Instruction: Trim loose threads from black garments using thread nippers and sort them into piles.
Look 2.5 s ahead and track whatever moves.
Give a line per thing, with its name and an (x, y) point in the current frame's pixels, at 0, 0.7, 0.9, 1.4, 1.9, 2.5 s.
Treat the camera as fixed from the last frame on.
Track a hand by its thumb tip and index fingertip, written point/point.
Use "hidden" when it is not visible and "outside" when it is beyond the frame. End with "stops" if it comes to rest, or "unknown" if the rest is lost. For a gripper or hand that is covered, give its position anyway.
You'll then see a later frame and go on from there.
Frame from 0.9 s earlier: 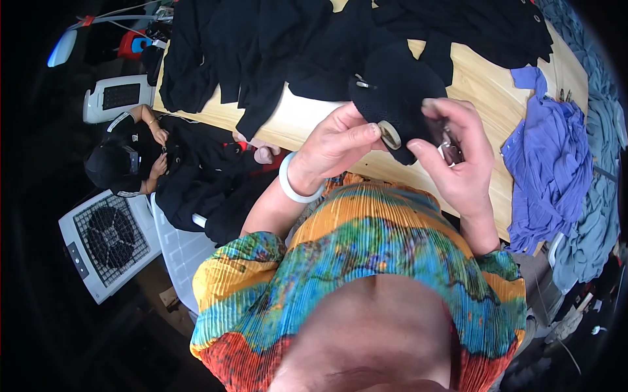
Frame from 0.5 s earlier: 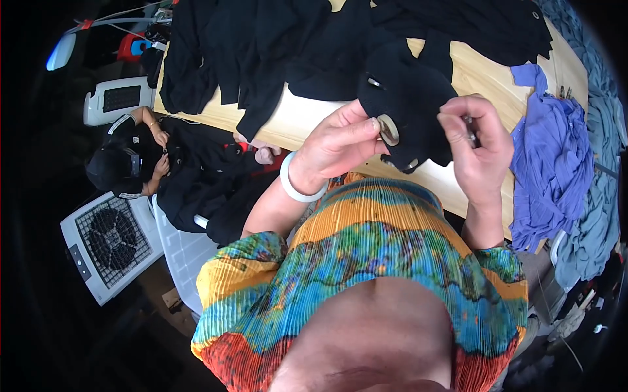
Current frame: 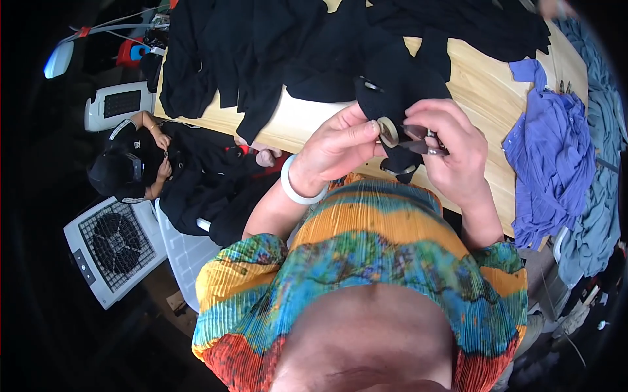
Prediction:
left hand: (373, 121)/(396, 108) (365, 127)/(387, 101) (366, 125)/(387, 99) (371, 124)/(390, 107) (369, 122)/(388, 100) (364, 121)/(383, 100)
right hand: (427, 135)/(417, 119) (413, 157)/(429, 130) (410, 151)/(423, 131) (404, 146)/(418, 131) (404, 145)/(418, 129) (414, 138)/(424, 123)

